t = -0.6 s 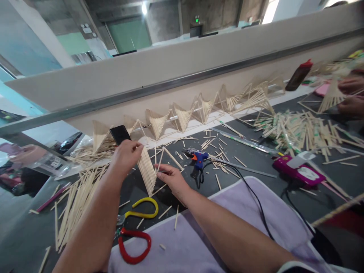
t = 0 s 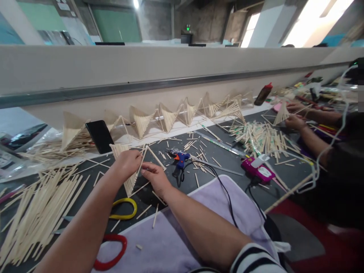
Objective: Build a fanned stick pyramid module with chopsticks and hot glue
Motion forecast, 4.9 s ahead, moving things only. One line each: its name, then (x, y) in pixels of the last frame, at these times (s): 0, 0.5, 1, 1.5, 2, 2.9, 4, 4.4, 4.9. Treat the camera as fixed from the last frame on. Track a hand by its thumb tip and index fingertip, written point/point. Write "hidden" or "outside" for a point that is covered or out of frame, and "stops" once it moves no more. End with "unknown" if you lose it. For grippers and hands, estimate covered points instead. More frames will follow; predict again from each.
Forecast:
fanned chopstick pyramid module: (138, 167) (117, 177) stops
single wooden chopstick: (141, 160) (116, 142) (113, 143) (115, 145) (123, 143) (125, 145) (125, 146) (140, 168) (145, 170)
blue hot glue gun: (180, 157) (180, 157) (181, 157) (184, 149) (177, 163) hidden (177, 167) (189, 156) (187, 156)
left hand: (141, 157)/(139, 164) (123, 144)/(123, 151) (119, 146)/(123, 144) (121, 146)/(124, 143) (128, 146)/(133, 149) (129, 146)/(134, 145) (129, 146)/(133, 147) (144, 165)/(146, 170) (149, 168)/(149, 173)
right hand: (141, 172)/(138, 166) (152, 167)/(143, 164) (176, 159)/(181, 162) (178, 157)/(178, 150) (166, 176)/(166, 169) unknown

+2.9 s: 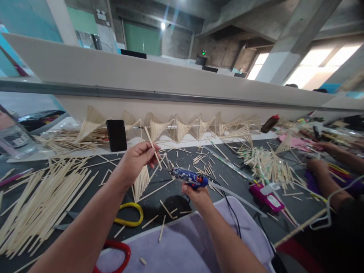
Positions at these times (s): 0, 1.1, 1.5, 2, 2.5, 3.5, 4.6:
single wooden chopstick: (153, 148) (153, 149) (163, 173) (165, 175) (166, 177) (165, 177) (115, 149)
blue hot glue gun: hidden (190, 179) (203, 170) (201, 170) (200, 170) (200, 171) (193, 171)
left hand: (157, 150)/(160, 149) (158, 150)/(159, 151) (168, 171)/(167, 176) (171, 175)/(168, 180) (172, 175)/(168, 180) (172, 175)/(170, 180) (118, 149)/(120, 149)

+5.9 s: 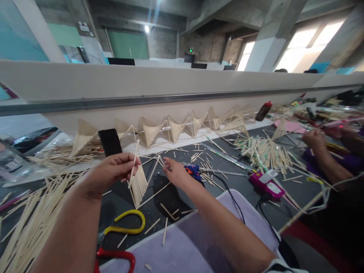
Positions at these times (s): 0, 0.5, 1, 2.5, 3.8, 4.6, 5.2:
fanned chopstick pyramid module: (143, 180) (147, 172) (146, 166) (133, 161) (140, 171) stops
right hand: (164, 168)/(162, 159) (167, 169)/(165, 173) (159, 178)/(158, 184) (199, 173)/(178, 202) (153, 157)/(151, 160) stops

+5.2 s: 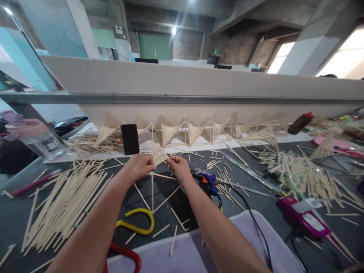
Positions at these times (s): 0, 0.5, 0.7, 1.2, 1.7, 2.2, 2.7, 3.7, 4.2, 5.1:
left hand: (155, 167)/(152, 169) (153, 168)/(150, 171) (147, 170)/(147, 172) (147, 172)/(146, 173) (147, 172)/(145, 171) (135, 169)/(135, 169) (135, 176)/(134, 177) (148, 173)/(142, 173) stops

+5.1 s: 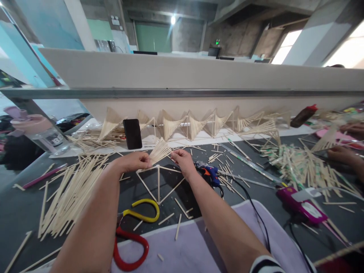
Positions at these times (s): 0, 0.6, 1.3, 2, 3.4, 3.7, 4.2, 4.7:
left hand: (151, 166)/(147, 167) (151, 166)/(147, 166) (161, 159)/(153, 163) stops

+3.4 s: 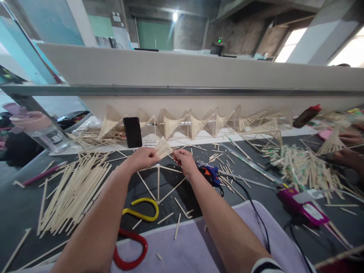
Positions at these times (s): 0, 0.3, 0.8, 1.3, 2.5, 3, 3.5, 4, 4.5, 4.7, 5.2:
left hand: (160, 159)/(153, 162) (160, 159)/(153, 162) (160, 159)/(153, 162) (160, 159)/(153, 163) (159, 158)/(152, 162) (160, 160)/(153, 163) (160, 159)/(153, 162) (161, 158)/(154, 162) (150, 157)/(145, 160) (152, 163)/(147, 164) (152, 163)/(146, 166)

